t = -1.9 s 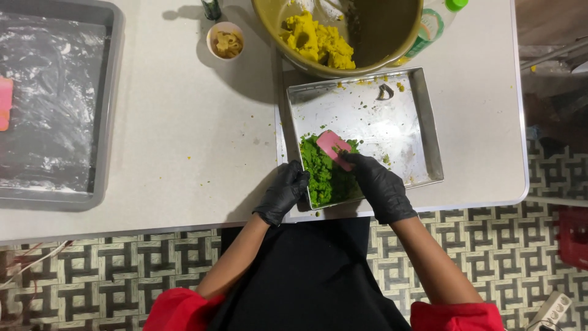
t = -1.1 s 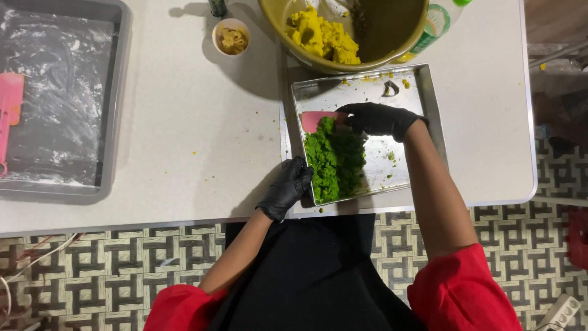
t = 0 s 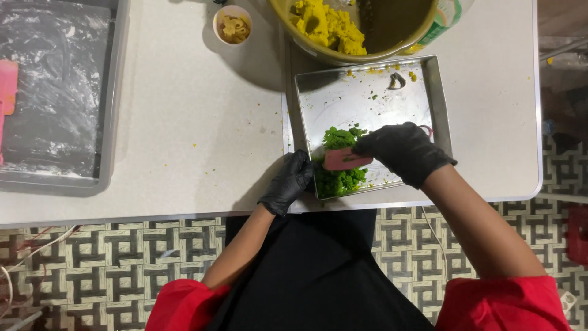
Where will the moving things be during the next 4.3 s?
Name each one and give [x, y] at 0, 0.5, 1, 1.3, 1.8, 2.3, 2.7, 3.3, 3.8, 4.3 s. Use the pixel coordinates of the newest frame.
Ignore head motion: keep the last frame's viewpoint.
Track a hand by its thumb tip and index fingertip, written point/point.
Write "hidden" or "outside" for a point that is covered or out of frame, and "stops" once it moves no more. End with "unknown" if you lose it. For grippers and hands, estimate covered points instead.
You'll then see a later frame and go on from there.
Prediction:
pink spatula: [349, 158] [350, 165] [336, 141] [345, 159] [332, 139] [332, 145] [332, 161] [329, 146] [403, 138] [358, 130]
right hand: [367, 155]/[360, 152] [376, 191]/[362, 166] [358, 158]/[346, 145] [367, 179]/[353, 165] [352, 153]/[340, 138] [352, 170]/[338, 147] [361, 184]/[347, 168] [351, 172]/[342, 154] [418, 156]/[413, 147] [369, 150]/[362, 137]

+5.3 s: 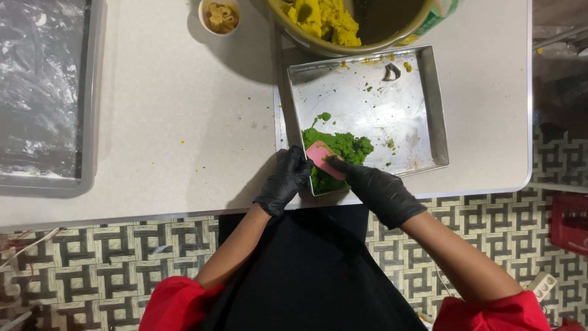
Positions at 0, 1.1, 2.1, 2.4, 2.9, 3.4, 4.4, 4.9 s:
pink spatula: [325, 159] [375, 153] [333, 171] [357, 147] [405, 164] [356, 175] [347, 149] [335, 131]
green dough: [334, 156] [332, 156] [330, 154] [328, 156] [327, 156] [326, 155] [328, 145] [324, 140]
right hand: [346, 185]/[330, 161] [391, 155]/[386, 165] [357, 200]/[341, 176] [376, 170]/[366, 151] [413, 161]/[412, 168] [358, 178]/[344, 173] [371, 163]/[360, 154] [356, 156]/[350, 135]

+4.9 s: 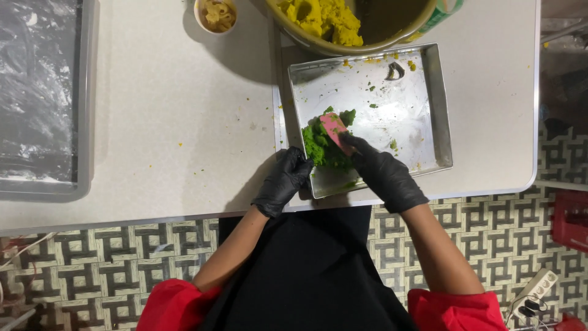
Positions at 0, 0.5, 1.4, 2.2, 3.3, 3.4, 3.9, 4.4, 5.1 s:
pink spatula: [337, 133] [361, 148] [337, 134] [330, 144] [334, 127] [335, 128] [327, 140] [330, 163] [394, 124]
right hand: [359, 159]/[352, 137] [370, 171]/[356, 151] [354, 167]/[345, 137] [351, 171]/[340, 146] [345, 160]/[341, 132] [354, 152]/[344, 134] [345, 175]/[335, 141] [359, 176]/[343, 160] [408, 148]/[404, 133]

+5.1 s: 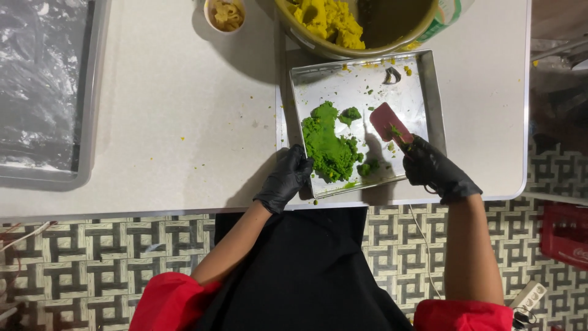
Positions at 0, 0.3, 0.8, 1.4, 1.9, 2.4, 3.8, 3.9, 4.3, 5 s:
pink spatula: [392, 127] [352, 103] [336, 132] [332, 146] [332, 141] [332, 126] [343, 183] [341, 181] [338, 175] [349, 132]
right hand: [405, 150]/[401, 136] [376, 111]/[372, 103] [363, 135]/[347, 121] [359, 173]/[344, 151] [355, 157]/[341, 144] [350, 144]/[340, 133] [354, 182]/[340, 174] [347, 185]/[331, 172] [344, 180]/[335, 165] [362, 151]/[355, 139]

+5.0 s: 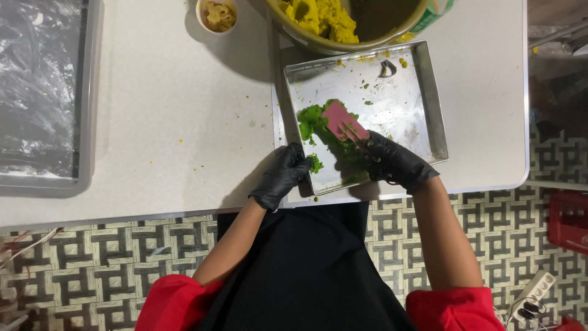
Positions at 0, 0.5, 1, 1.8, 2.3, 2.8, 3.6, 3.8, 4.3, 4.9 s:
pink spatula: [345, 125] [346, 114] [338, 166] [327, 120] [327, 119] [324, 137] [331, 154] [338, 117] [317, 135] [316, 125]
right hand: [359, 144]/[352, 132] [365, 142]/[361, 122] [363, 181]/[348, 164] [353, 147]/[340, 124] [346, 148]/[339, 125] [340, 164]/[332, 142] [355, 174]/[342, 151] [353, 138]/[340, 123] [338, 157]/[323, 139] [334, 156]/[322, 130]

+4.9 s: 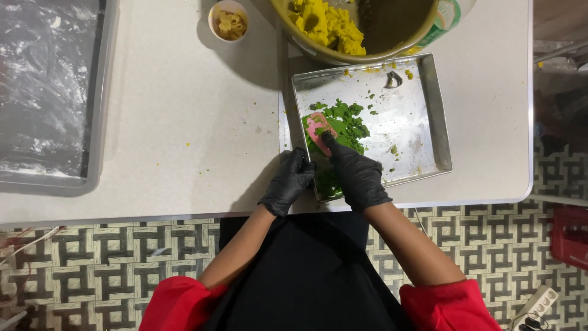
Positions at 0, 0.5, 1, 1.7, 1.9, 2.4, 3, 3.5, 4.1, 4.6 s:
pink spatula: [322, 133] [320, 135] [390, 130] [336, 134] [335, 146] [376, 125] [322, 96] [336, 119] [351, 140] [396, 143]
green dough: [335, 140] [333, 142] [335, 145] [333, 154] [332, 154] [335, 152] [334, 149] [334, 153] [339, 165] [339, 161]
right hand: [339, 165]/[328, 139] [339, 158]/[328, 138] [410, 153]/[402, 135] [363, 142]/[358, 123] [361, 172]/[347, 151] [403, 135]/[389, 133] [346, 97]/[346, 94] [356, 123]/[356, 115] [384, 142]/[370, 133] [415, 157]/[411, 148]

